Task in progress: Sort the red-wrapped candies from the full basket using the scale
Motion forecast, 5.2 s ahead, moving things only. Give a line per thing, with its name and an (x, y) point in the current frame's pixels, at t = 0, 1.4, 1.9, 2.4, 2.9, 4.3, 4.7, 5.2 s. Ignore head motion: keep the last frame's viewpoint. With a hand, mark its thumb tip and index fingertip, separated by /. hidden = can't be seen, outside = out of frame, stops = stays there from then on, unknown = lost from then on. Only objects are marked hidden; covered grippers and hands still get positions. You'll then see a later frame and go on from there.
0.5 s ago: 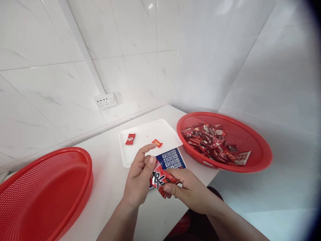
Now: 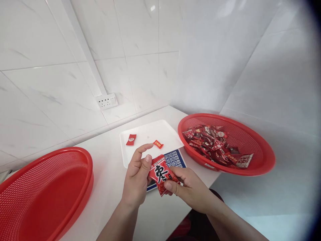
red candy packet with black character: (162, 175) (153, 146) stops
dark red candy packet with black and white print: hidden hidden hidden hidden (225, 124) (167, 158) (168, 163) (170, 143)
slim red candy packet: hidden hidden hidden hidden hidden (187, 184) (188, 188) (177, 162)
right hand: (162, 182)/(163, 189) (222, 141)/(221, 136) (221, 154)/(215, 143) (222, 141)/(220, 138) (213, 128)/(214, 125) (176, 156)/(177, 171) (178, 159)/(181, 175) (171, 146)/(168, 153)

